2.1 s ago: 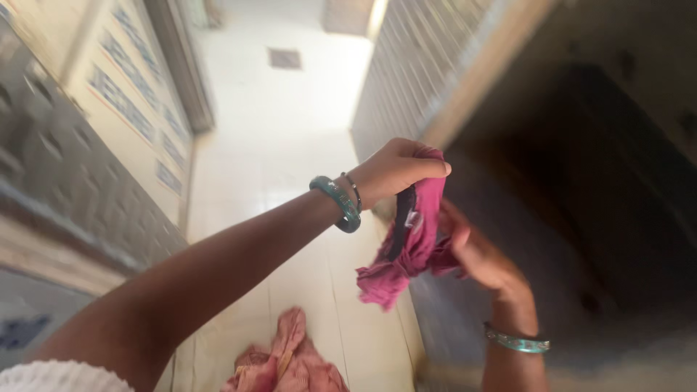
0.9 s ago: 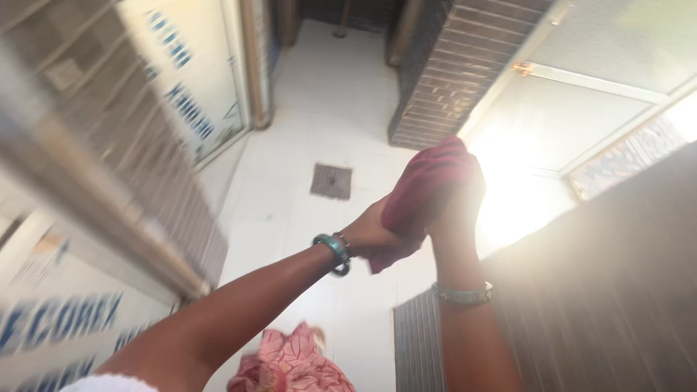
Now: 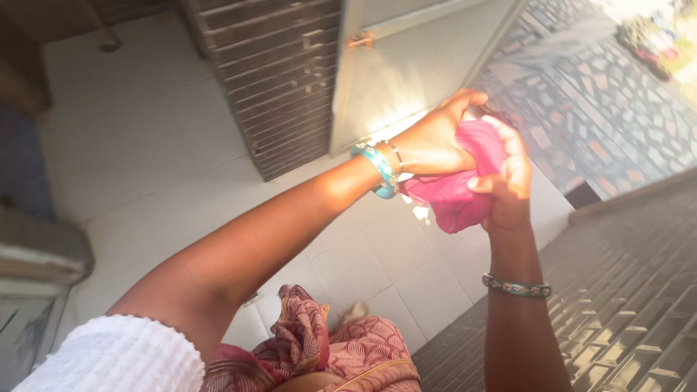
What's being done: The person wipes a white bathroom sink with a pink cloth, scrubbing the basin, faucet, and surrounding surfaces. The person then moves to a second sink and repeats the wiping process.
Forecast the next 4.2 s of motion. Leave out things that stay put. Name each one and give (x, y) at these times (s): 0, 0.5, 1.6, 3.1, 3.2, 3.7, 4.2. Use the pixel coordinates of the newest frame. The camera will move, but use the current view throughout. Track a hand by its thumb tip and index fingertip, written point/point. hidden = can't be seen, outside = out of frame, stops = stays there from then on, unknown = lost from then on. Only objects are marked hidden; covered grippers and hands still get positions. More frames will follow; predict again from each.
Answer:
pink cloth: (463, 185) (601, 75) outside outside outside outside outside
left hand: (470, 159)/(487, 92) (635, 86)/(627, 72) outside outside outside outside outside
right hand: (474, 179)/(487, 117) (632, 68)/(635, 47) outside outside outside outside outside

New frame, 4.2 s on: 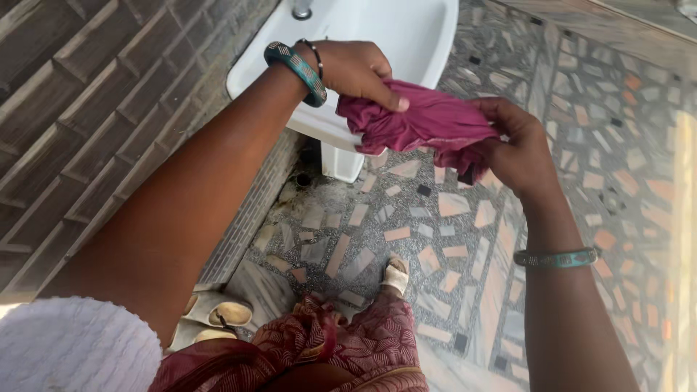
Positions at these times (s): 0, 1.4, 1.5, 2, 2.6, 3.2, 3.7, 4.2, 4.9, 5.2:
pink cloth: (430, 125) (382, 106) (391, 91) (369, 83) (412, 41) (327, 20) (350, 7) (350, 15) (368, 54) (379, 65)
left hand: (399, 108)/(360, 99) (392, 115)/(382, 123) (390, 103)/(383, 114) (371, 84)/(350, 89) (418, 63)/(407, 77) (334, 29)/(322, 36) (364, 15)/(347, 24) outside/(330, 6) (395, 46)/(379, 60) (403, 54)/(387, 71)
right hand: (471, 137)/(468, 110) (404, 87)/(388, 101) (406, 60)/(389, 88) (380, 97)/(357, 102) (400, 42)/(398, 57) (319, 26)/(301, 0) outside outside (398, 34)/(373, 42) (415, 57)/(391, 67)

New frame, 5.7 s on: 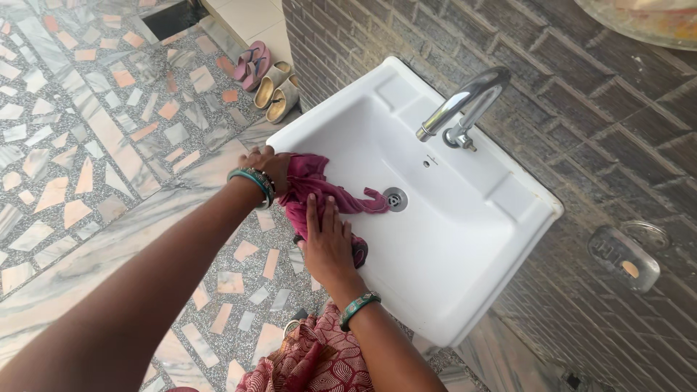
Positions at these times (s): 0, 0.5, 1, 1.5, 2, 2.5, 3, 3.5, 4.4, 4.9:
pink cloth: (316, 194) (332, 188) (364, 175) (386, 186) (383, 249) (386, 198) (390, 196) (381, 198) (378, 188) (384, 186)
left hand: (279, 184)/(283, 163) (316, 160)/(281, 141) (356, 169)/(349, 138) (378, 186)/(369, 162) (387, 244)/(362, 230) (374, 188)/(369, 193) (355, 218)/(376, 194) (349, 213)/(372, 198) (358, 199)/(374, 186) (368, 189)/(383, 177)
right hand: (302, 243)/(316, 196) (290, 212)/(318, 171) (339, 204)/(350, 174) (360, 222)/(382, 193) (391, 276)/(387, 281) (383, 242)/(385, 210) (382, 231)/(390, 195) (374, 222)/(387, 208) (368, 194)/(388, 200) (379, 198)/(403, 201)

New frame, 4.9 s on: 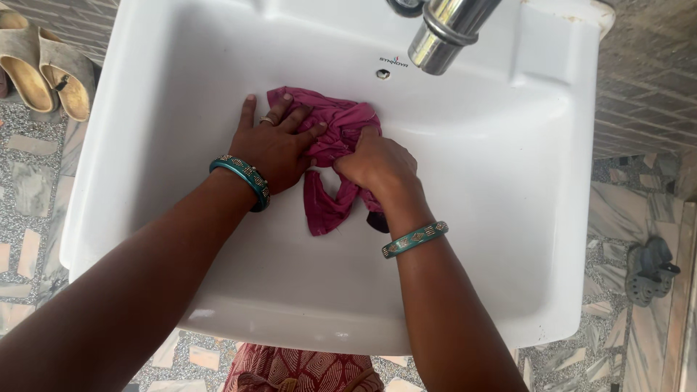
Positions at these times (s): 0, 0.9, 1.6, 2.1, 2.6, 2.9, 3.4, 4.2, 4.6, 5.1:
pink cloth: (333, 142) (335, 156) (335, 149) (347, 164) (344, 169) (345, 165) (345, 163) (337, 155) (342, 174) (339, 177)
left hand: (314, 162)/(321, 127) (317, 165)/(314, 137) (319, 150)/(318, 124) (322, 147)/(332, 129) (321, 152)/(333, 130) (319, 154)/(331, 130) (322, 172)/(327, 144) (317, 148)/(324, 118) (314, 122)/(312, 114) (304, 135)/(295, 137)
right hand: (342, 167)/(370, 142) (341, 190)/(358, 157) (343, 165)/(354, 166) (340, 198)/(358, 171) (342, 178)/(350, 156) (327, 184)/(355, 195) (347, 174)/(361, 163) (329, 169)/(349, 157) (335, 200)/(353, 177) (354, 196)/(356, 162)

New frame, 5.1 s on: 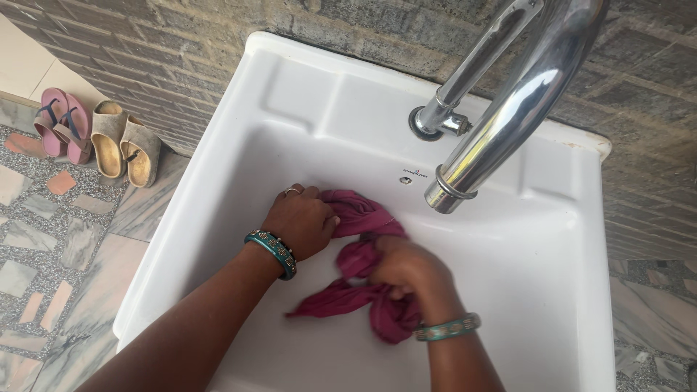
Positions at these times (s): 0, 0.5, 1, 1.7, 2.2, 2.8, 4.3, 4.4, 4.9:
pink cloth: (362, 261) (353, 265) (373, 277) (345, 294) (380, 273) (367, 277) (373, 287) (373, 286) (375, 302)
left hand: (333, 221)/(324, 222) (357, 234)/(363, 209) (344, 260)/(327, 252) (336, 280)/(309, 280) (326, 267)/(357, 261) (330, 226)/(334, 225) (345, 239)/(346, 233) (344, 239)/(343, 235) (350, 279)/(349, 244)
right hand: (375, 282)/(378, 248) (336, 288)/(342, 264) (397, 311)/(407, 289) (356, 324)/(359, 315) (383, 228)/(386, 216) (384, 244)/(369, 215) (387, 263)/(361, 240) (384, 262)/(364, 233) (376, 277)/(372, 268)

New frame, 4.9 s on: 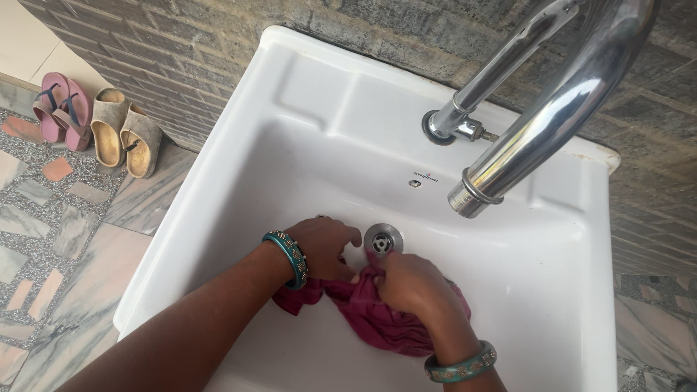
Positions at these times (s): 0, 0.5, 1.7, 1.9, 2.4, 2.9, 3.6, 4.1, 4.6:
pink cloth: (376, 305) (374, 288) (365, 289) (371, 296) (360, 292) (372, 291) (360, 293) stops
left hand: (353, 281)/(353, 245) (345, 261)/(345, 223) (328, 258)/(332, 245) (328, 271)/(321, 257) (350, 247)/(345, 238) (342, 231)/(341, 232) (342, 250)/(340, 240) (347, 239)/(346, 206) (358, 262)/(367, 235)
right hand: (378, 280)/(374, 271) (413, 254)/(405, 241) (393, 261)/(393, 259) (429, 287)/(429, 285) (395, 265)/(390, 243) (390, 244)/(397, 260) (357, 251)/(376, 264) (382, 266)/(391, 276) (392, 268)/(393, 245)

